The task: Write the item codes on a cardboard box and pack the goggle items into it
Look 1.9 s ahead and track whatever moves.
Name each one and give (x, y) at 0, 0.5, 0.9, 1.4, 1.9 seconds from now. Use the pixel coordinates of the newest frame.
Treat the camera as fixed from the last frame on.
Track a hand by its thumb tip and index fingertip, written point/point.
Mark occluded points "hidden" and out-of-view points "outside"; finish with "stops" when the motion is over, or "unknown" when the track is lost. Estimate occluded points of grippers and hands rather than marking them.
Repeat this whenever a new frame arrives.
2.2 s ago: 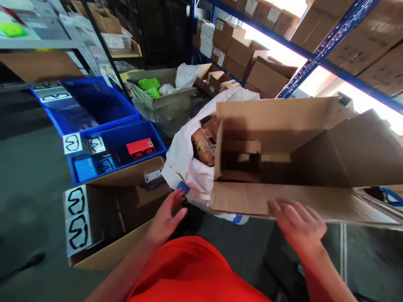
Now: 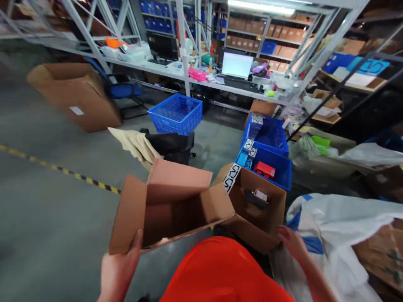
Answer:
large cardboard box: (173, 206) (209, 147) (214, 124) (222, 93) (214, 84)
left hand: (141, 230)/(134, 235) (175, 146)/(174, 145) (190, 114)/(191, 117) (182, 108)/(184, 114) (194, 89)/(199, 95)

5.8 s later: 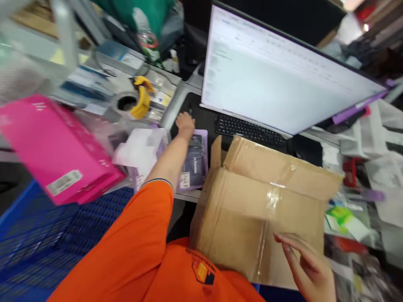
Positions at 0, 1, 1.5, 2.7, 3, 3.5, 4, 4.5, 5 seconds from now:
large cardboard box: (264, 214) (264, 214) (274, 219) (265, 212) (264, 203) (265, 200) (267, 198) (266, 195) (266, 194)
black marker pen: (191, 112) (274, 266) (282, 216) (255, 207) (257, 204) (256, 203) (260, 205) (263, 204) (269, 207)
left hand: (195, 119)/(188, 117) (248, 271)/(245, 269) (222, 216)/(221, 215) (217, 216)/(217, 221) stops
right hand: (285, 248)/(278, 240) (255, 256)/(258, 273) (275, 206)/(270, 202) (241, 191)/(243, 193) (243, 188)/(243, 192) (244, 188)/(243, 192) (246, 188)/(245, 193) (250, 188)/(248, 195) (256, 190)/(254, 197)

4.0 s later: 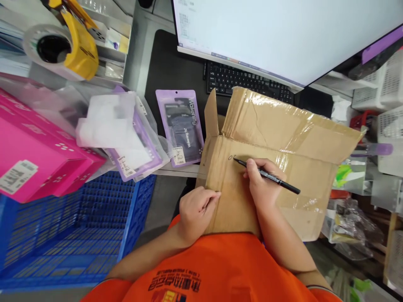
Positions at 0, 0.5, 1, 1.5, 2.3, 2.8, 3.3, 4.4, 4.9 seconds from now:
large cardboard box: (274, 166) (273, 163) (273, 162) (273, 163) (274, 163) (276, 164) (276, 164) (276, 165) (260, 168)
black marker pen: (267, 175) (271, 174) (277, 177) (284, 177) (282, 179) (283, 179) (286, 180) (302, 180) (286, 179)
right hand: (249, 158)/(248, 164) (254, 157)/(251, 165) (262, 159)/(258, 167) (268, 159)/(263, 166) (264, 162)/(261, 172) (270, 161)/(264, 169) (268, 162)/(265, 173) (288, 165)/(288, 176) (289, 169)/(276, 172)

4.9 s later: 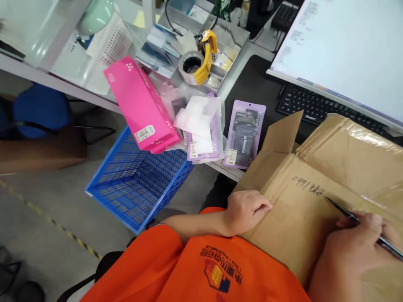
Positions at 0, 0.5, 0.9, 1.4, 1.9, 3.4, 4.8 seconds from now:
large cardboard box: (327, 201) (329, 209) (353, 235) (353, 235) (357, 235) (352, 226) (348, 243)
black marker pen: (366, 229) (375, 235) (374, 232) (375, 237) (376, 237) (373, 231) (375, 230)
black marker cap: hidden hidden (223, 167) (227, 176) (245, 190) stops
left hand: (273, 206)/(266, 210) (256, 188)/(253, 186) (231, 165)/(228, 165) (235, 175)/(232, 175) (262, 201)/(247, 192) (261, 196)/(247, 191) (262, 196)/(249, 190)
right hand: (376, 219)/(352, 215) (375, 217)/(349, 212) (377, 211)/(337, 206) (384, 218)/(336, 205) (383, 219)/(337, 205) (361, 206)/(342, 212) (368, 204)/(341, 203)

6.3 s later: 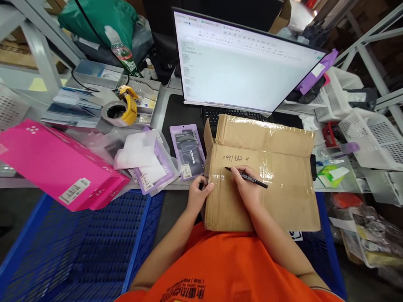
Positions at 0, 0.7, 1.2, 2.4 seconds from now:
right hand: (232, 168)/(232, 171) (234, 169)/(233, 172) (236, 169)/(235, 177) (240, 167)/(239, 173)

